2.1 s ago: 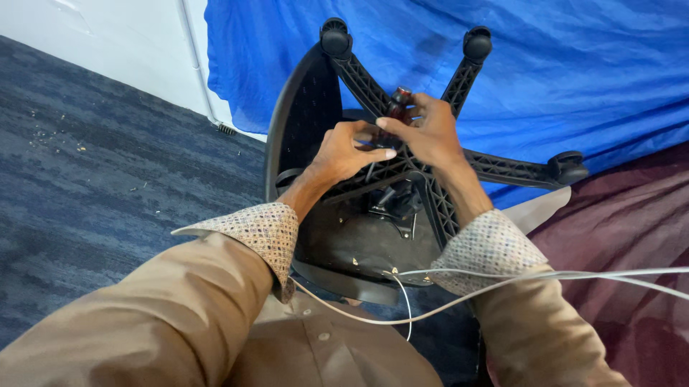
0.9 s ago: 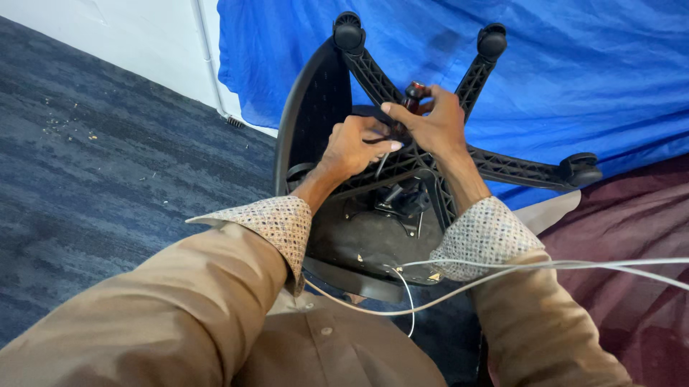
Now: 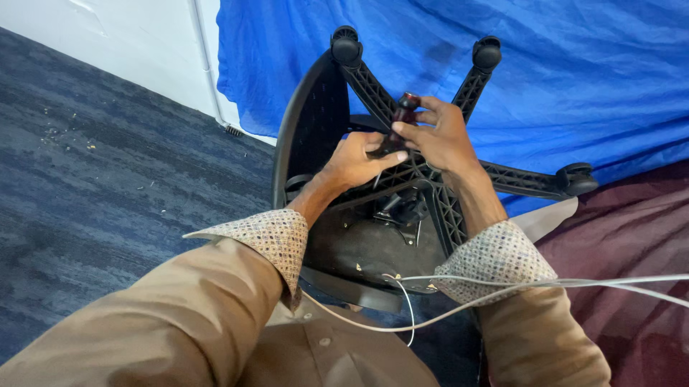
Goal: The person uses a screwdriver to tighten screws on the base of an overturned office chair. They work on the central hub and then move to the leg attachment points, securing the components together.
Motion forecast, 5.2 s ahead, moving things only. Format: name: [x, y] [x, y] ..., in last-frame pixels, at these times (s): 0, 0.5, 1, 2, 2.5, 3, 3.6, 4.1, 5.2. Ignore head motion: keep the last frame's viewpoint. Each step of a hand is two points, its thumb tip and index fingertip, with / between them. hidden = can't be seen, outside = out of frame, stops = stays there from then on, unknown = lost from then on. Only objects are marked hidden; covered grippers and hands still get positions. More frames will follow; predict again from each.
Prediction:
red and black screwdriver: [396, 129] [401, 130] [403, 131] [467, 109] [465, 134] [449, 133] [415, 127] [415, 116] [386, 125]
black office chair with five-leg wheeled base: [424, 162] [424, 162] [424, 162] [438, 159] [441, 163] [437, 162] [422, 164] stops
left hand: [400, 161]/[390, 156] [398, 149]/[394, 137] [400, 152]/[394, 137] [391, 181]/[388, 166] [381, 185]/[380, 172] [375, 177]/[370, 162] [372, 179]/[371, 165] [371, 182]/[372, 167] [395, 148]/[385, 139]
right hand: [396, 123]/[406, 100] [400, 121]/[408, 97] [396, 121]/[404, 101] [471, 93]/[489, 81] [465, 118]/[484, 107] [449, 121]/[465, 113] [411, 117]/[428, 99] [412, 101]/[427, 85] [376, 112]/[400, 105]

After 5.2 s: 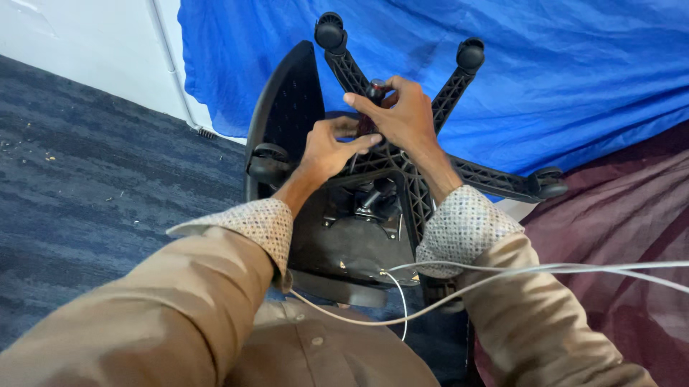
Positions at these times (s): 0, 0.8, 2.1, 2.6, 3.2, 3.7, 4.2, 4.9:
red and black screwdriver: [366, 118] [366, 113] [370, 113] [370, 111] [368, 112] [399, 106] [445, 110] [445, 115]
black office chair with five-leg wheeled base: [401, 152] [401, 152] [401, 152] [401, 152] [401, 152] [401, 152] [407, 144] [377, 136]
left hand: [376, 140]/[366, 132] [366, 131]/[363, 123] [370, 138]/[357, 129] [367, 136]/[359, 126] [367, 142]/[358, 131] [362, 140]/[359, 137] [351, 176]/[352, 170] [326, 152]/[339, 147]
right hand: [356, 105]/[379, 98] [369, 98]/[368, 69] [360, 109]/[377, 80] [367, 104]/[376, 70] [358, 109]/[372, 79] [389, 96]/[400, 93] [440, 91]/[446, 93] [441, 97]/[453, 97]

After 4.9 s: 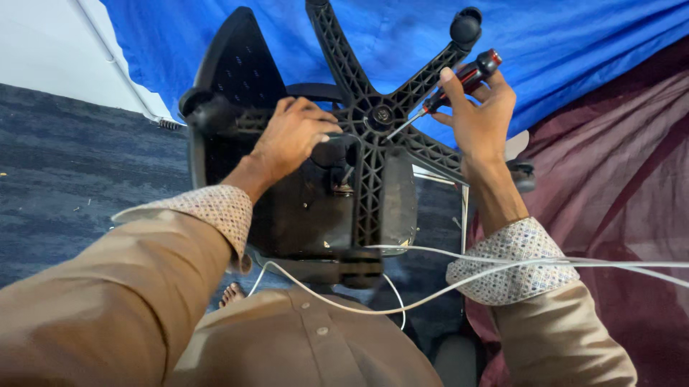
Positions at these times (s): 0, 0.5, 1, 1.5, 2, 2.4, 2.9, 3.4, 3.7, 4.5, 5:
red and black screwdriver: [449, 90] [430, 106] [424, 112] [433, 130] [425, 121] [407, 106] [395, 115] [353, 133] [336, 155] [425, 84] [380, 116]
black office chair with five-leg wheeled base: [378, 119] [375, 117] [393, 117] [399, 118] [385, 103] [347, 84] [352, 76] [338, 81] [336, 100] [354, 101] [340, 99]
left hand: [323, 140]/[336, 133] [361, 159]/[334, 124] [363, 191]/[351, 171] [353, 198]/[337, 165] [379, 216]/[387, 252] [382, 199]/[379, 204] [279, 156]/[273, 163] [218, 105]/[196, 93] [204, 93]/[162, 80] [326, 190]/[300, 175] [362, 95]/[372, 101]
right hand: [444, 72]/[455, 70] [421, 96]/[433, 92] [419, 96]/[423, 99] [418, 145]/[437, 151] [411, 134]/[432, 134] [397, 121]/[413, 109] [388, 129]/[401, 131] [341, 149]/[370, 150] [324, 172]/[348, 169] [407, 76]/[418, 93] [371, 117]/[378, 96]

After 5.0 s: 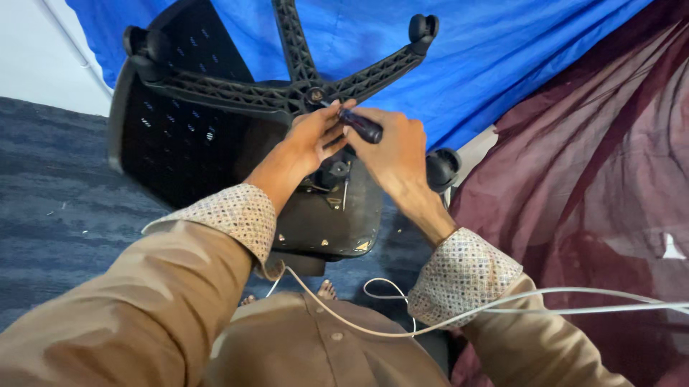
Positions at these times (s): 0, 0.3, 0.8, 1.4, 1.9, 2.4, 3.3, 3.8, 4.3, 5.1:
red and black screwdriver: [356, 123] [351, 117] [349, 122] [348, 119] [348, 120] [350, 121] [346, 112] [354, 117] [354, 118] [353, 125]
left hand: [337, 102]/[347, 107] [321, 107]/[334, 105] [322, 114]/[328, 113] [329, 111]/[333, 109] [332, 109]/[340, 108] [338, 112]/[349, 112] [326, 107]/[331, 112] [328, 113]/[336, 112] [329, 115]/[337, 112] [336, 122]/[342, 120]
right hand: [348, 127]/[353, 105] [357, 125]/[357, 119] [352, 138]/[364, 130] [352, 128]/[365, 129] [347, 114]/[355, 138] [352, 121]/[364, 141] [344, 124]/[354, 109] [357, 120]/[364, 116] [361, 110]/[367, 127] [354, 126]/[358, 127]

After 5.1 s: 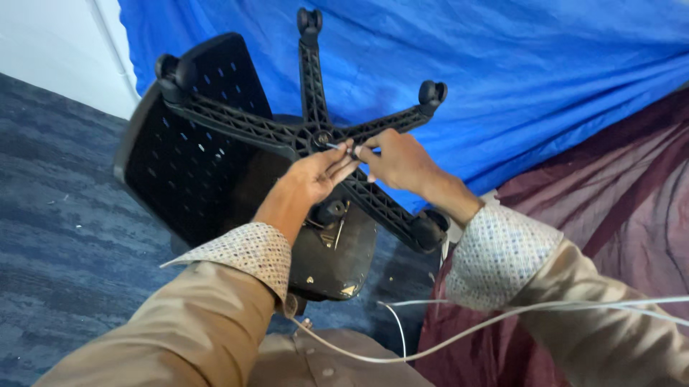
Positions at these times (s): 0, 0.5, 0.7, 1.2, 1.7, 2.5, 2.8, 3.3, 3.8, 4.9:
right hand: [356, 152]/[360, 154] [355, 152]/[366, 157] [354, 158]/[365, 152] [365, 162]/[368, 165] [361, 167]/[362, 151] [364, 154]/[362, 156] [356, 168]/[359, 147] [354, 159]/[362, 160] [355, 158]/[361, 168] [355, 164]/[362, 155]

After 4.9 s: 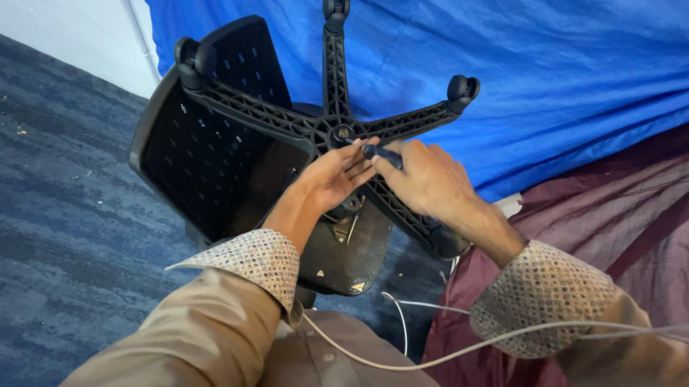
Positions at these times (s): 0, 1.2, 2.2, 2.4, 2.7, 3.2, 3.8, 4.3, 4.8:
red and black screwdriver: [377, 153] [380, 151] [368, 144] [363, 142] [370, 141] [370, 137] [369, 143] [363, 139] [372, 139]
left hand: [358, 143]/[368, 144] [360, 141]/[373, 141] [355, 135]/[360, 138] [356, 132]/[361, 141] [360, 134]/[367, 132] [357, 130]/[370, 130] [360, 131]/[369, 135] [360, 126]/[359, 137] [362, 127]/[361, 134]
right hand: [375, 163]/[382, 153] [378, 155]/[384, 146] [375, 164]/[372, 138] [370, 153]/[375, 153] [377, 134]/[381, 141] [366, 136]/[373, 139] [371, 161]/[384, 154] [368, 160]/[378, 137] [361, 146]/[386, 140]

